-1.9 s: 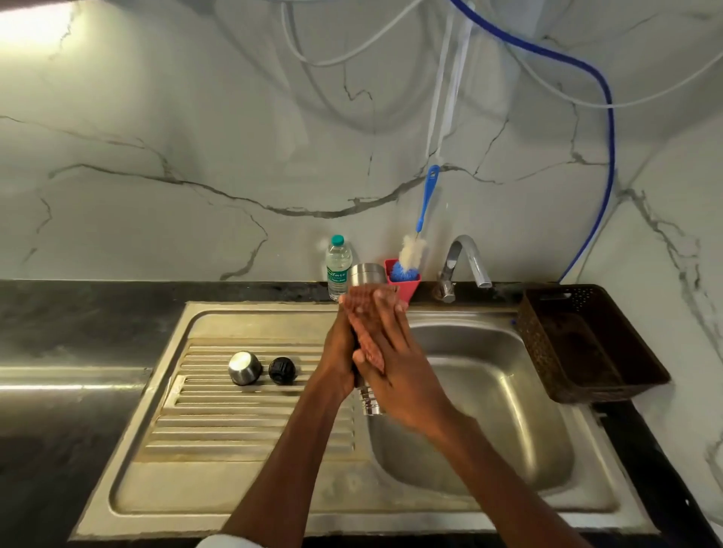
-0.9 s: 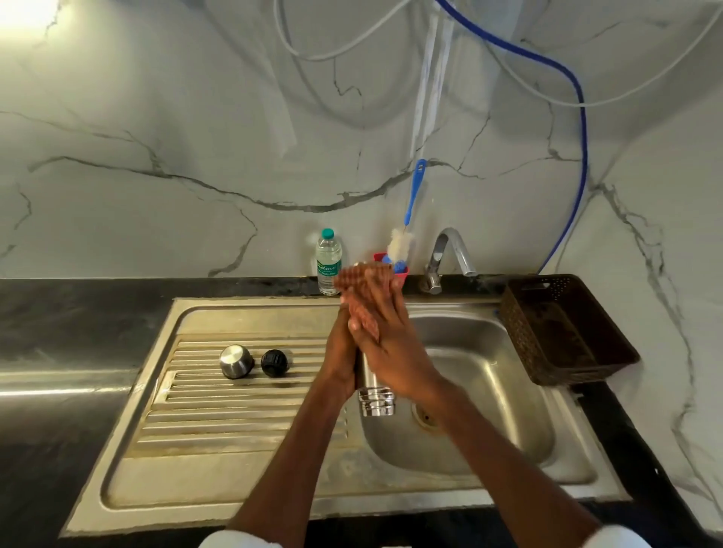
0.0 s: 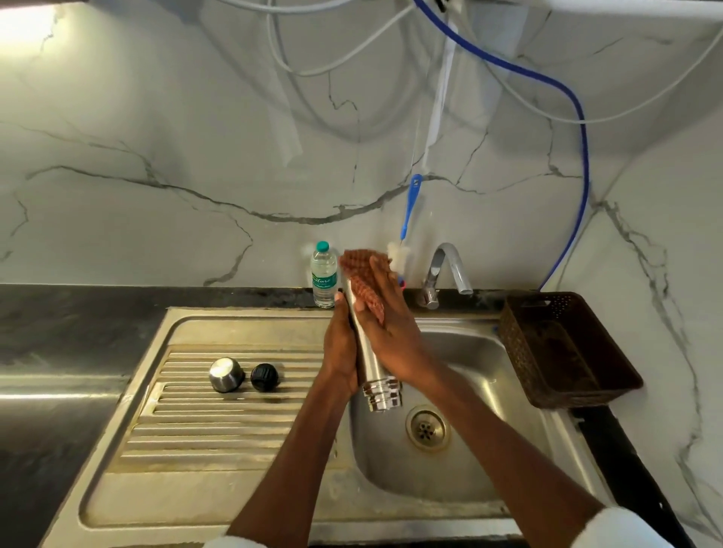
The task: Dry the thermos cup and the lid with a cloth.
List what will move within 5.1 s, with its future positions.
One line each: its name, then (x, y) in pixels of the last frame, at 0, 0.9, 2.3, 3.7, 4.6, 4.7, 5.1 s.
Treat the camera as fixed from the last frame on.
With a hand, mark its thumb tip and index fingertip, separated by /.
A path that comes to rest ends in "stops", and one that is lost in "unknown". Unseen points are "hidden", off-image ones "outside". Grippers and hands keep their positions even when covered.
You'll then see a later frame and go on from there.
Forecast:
stainless steel thermos flask: (371, 336) (361, 335) (378, 330) (399, 347) (412, 352) (412, 344) (419, 358)
red checkered cloth: (365, 280) (372, 331) (381, 320) (402, 324) (427, 268) (436, 260) (440, 273)
left hand: (344, 297)/(369, 291) (347, 293)/(371, 308) (363, 294)/(394, 303) (389, 306)/(408, 313) (398, 304)/(421, 306) (397, 297)/(417, 304) (411, 292)/(424, 294)
right hand: (357, 299)/(372, 256) (366, 354)/(383, 306) (369, 345)/(386, 300) (385, 353)/(387, 312) (410, 282)/(442, 241) (421, 268)/(444, 240) (425, 276)/(428, 261)

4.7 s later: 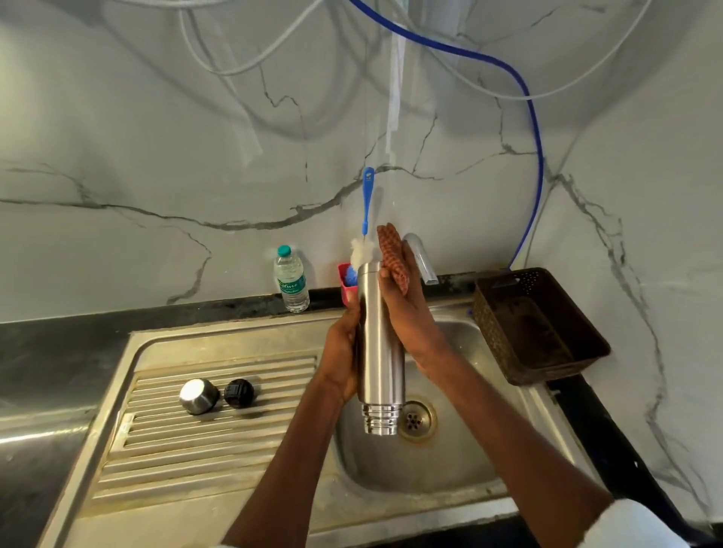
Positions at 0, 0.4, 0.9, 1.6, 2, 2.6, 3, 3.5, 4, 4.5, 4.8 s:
stainless steel thermos flask: (381, 345) (389, 357) (379, 347) (381, 346) (402, 358) (391, 362) (367, 339) (381, 353) (369, 357) (350, 334) (371, 333)
red checkered cloth: (393, 256) (401, 269) (385, 407) (413, 359) (430, 296) (383, 294) (368, 348) (379, 271) (362, 299) (363, 336) (373, 257)
left hand: (359, 299)/(383, 302) (374, 292)/(389, 290) (397, 282)/(383, 286) (369, 280)/(366, 306) (389, 299)/(407, 305) (364, 304)/(393, 305) (343, 287)/(378, 299) (351, 297)/(381, 296) (350, 312)/(382, 309) (339, 287)/(357, 295) (342, 291)/(373, 295)
right hand: (378, 268)/(400, 235) (385, 274)/(389, 257) (381, 347)/(368, 355) (391, 326)/(380, 332) (408, 278)/(401, 275) (371, 314)/(380, 270) (361, 379)/(368, 328) (367, 283)/(382, 244) (353, 321)/(361, 272) (348, 362)/(370, 304) (362, 271)/(378, 226)

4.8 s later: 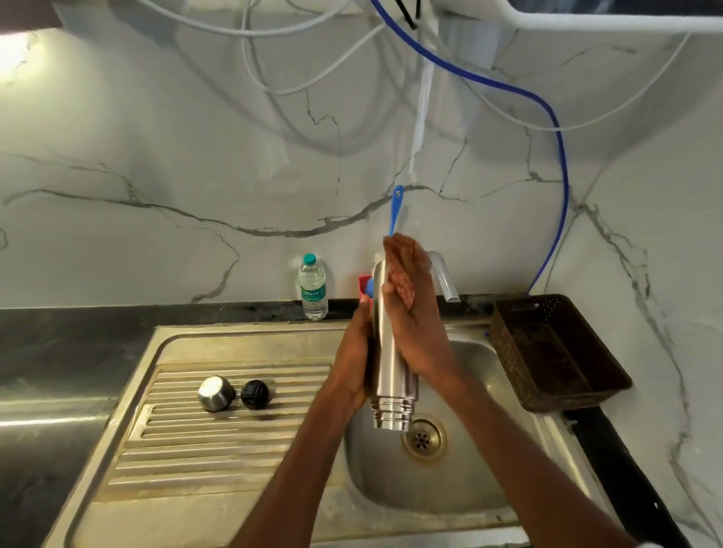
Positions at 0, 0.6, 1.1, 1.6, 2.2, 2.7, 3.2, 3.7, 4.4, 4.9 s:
stainless steel thermos flask: (392, 343) (372, 340) (359, 319) (377, 341) (362, 336) (347, 323) (370, 323) (379, 322) (388, 315) (385, 313)
red checkered cloth: (401, 269) (386, 313) (390, 316) (397, 292) (395, 407) (401, 362) (414, 406) (419, 409) (428, 400) (424, 403)
left hand: (367, 300)/(396, 307) (353, 311)/(376, 315) (352, 289)/(370, 290) (381, 298)/(382, 298) (362, 295)/(367, 307) (354, 285)/(334, 301) (368, 287)/(370, 296) (369, 284)/(383, 295) (375, 287)/(386, 291) (403, 302)/(381, 295)
right hand: (389, 282)/(408, 241) (366, 328)/(395, 281) (378, 322)/(374, 302) (379, 292)/(369, 290) (409, 336)/(374, 367) (386, 363)/(387, 355) (420, 327)/(390, 358) (432, 330)/(397, 355) (450, 322)/(417, 348) (432, 331)/(398, 359)

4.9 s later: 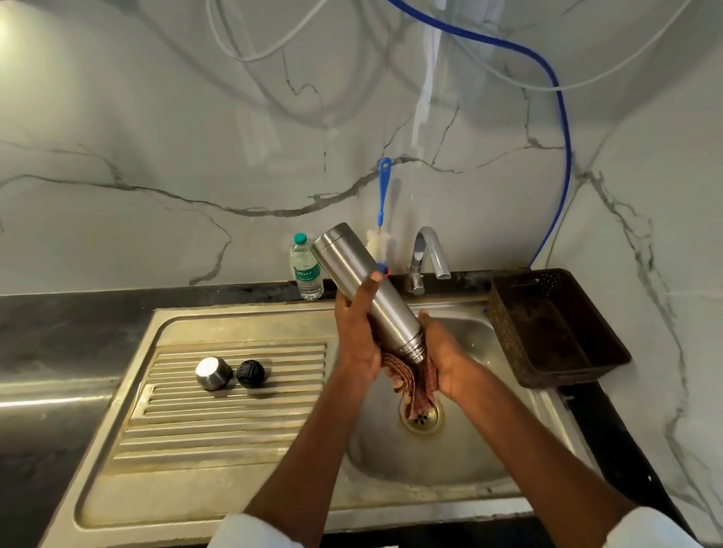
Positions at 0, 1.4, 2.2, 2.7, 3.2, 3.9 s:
stainless steel thermos flask: (371, 292) (363, 368) (404, 372) (393, 372) (381, 351) (395, 338)
red checkered cloth: (412, 381) (392, 331) (423, 285) (419, 333) (378, 412) (424, 363)
left hand: (387, 280)/(367, 274) (404, 364)/(384, 318) (401, 315)/(410, 307) (387, 298)/(387, 306) (361, 281)/(362, 293) (393, 273)/(386, 275)
right hand: (421, 310)/(386, 338) (400, 351)/(388, 294) (401, 295)/(400, 284) (396, 304)/(375, 316) (410, 321)/(375, 360) (421, 286)/(386, 324)

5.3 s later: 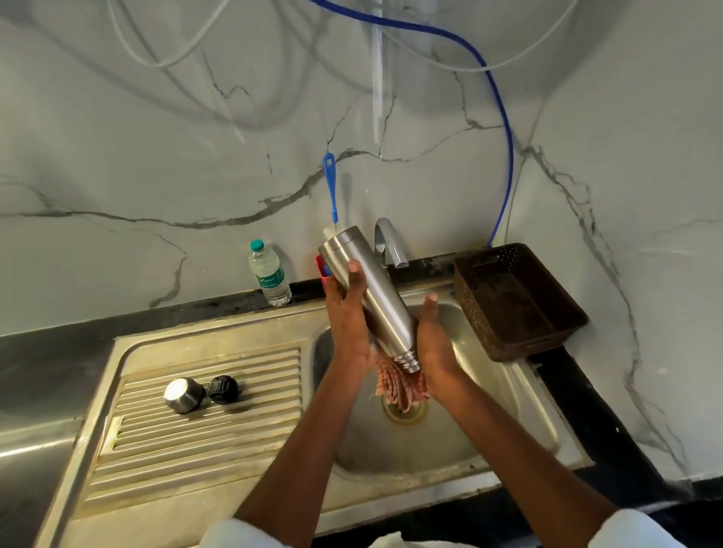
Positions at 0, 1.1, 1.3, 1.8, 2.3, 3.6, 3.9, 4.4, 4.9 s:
stainless steel thermos flask: (372, 297) (317, 339) (318, 336) (326, 383) (280, 400) (73, 501) stops
red checkered cloth: (400, 383) (390, 350) (379, 374) (351, 301) (347, 372) (117, 482) (146, 476) (251, 393) (268, 377)
left hand: (364, 262)/(350, 266) (315, 318)/(315, 328) (327, 318)/(307, 318) (329, 332)/(330, 343) (267, 356)/(291, 370) outside/(74, 468) outside/(37, 518) (153, 424)/(160, 418) (193, 387)/(168, 382)
right hand: (430, 289)/(394, 326) (397, 304)/(377, 313) (394, 317)/(372, 329) (350, 304)/(331, 293) (350, 369)/(337, 361) (88, 475)/(79, 457) (134, 467)/(123, 442) (245, 387)/(249, 375) (269, 370)/(267, 358)

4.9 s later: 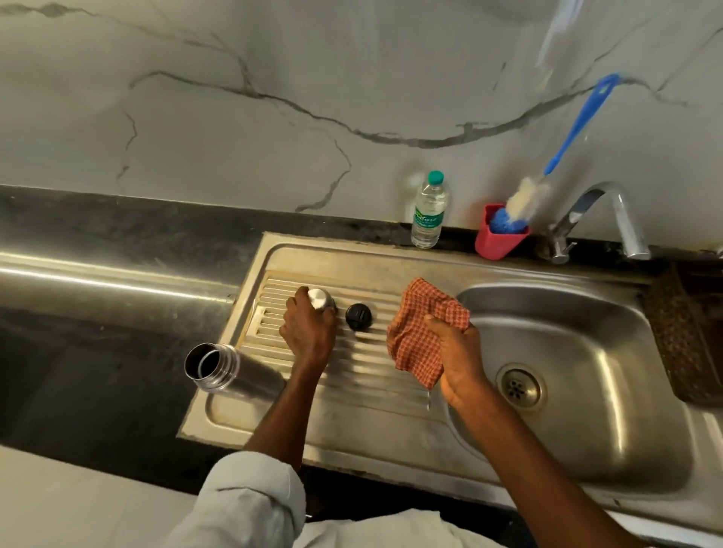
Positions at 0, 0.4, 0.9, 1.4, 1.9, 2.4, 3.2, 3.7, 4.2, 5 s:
red checkered cloth: (424, 330) (500, 319) (606, 352) (695, 387) (699, 365) (599, 367) (584, 394) (559, 416) (551, 365) (549, 337)
small steel cup lid: (319, 302) (397, 297) (518, 337) (566, 341) (549, 351) (537, 341) (512, 339) (523, 367) (513, 347) (527, 321)
left hand: (333, 306)/(311, 293) (422, 310)/(392, 278) (546, 343)/(513, 312) (598, 358)/(573, 322) (577, 379)/(552, 332) (541, 332)/(532, 321) (520, 347)/(509, 318) (533, 360)/(546, 371) (540, 331)/(533, 338) (524, 301)/(550, 309)
right hand: (425, 322)/(427, 309) (496, 312)/(504, 297) (611, 337)/(615, 323) (696, 368)/(721, 360) (713, 364)/(708, 342) (616, 349)/(608, 338) (593, 360)/(601, 339) (548, 375)/(574, 355) (525, 377)/(557, 321) (558, 367)/(566, 304)

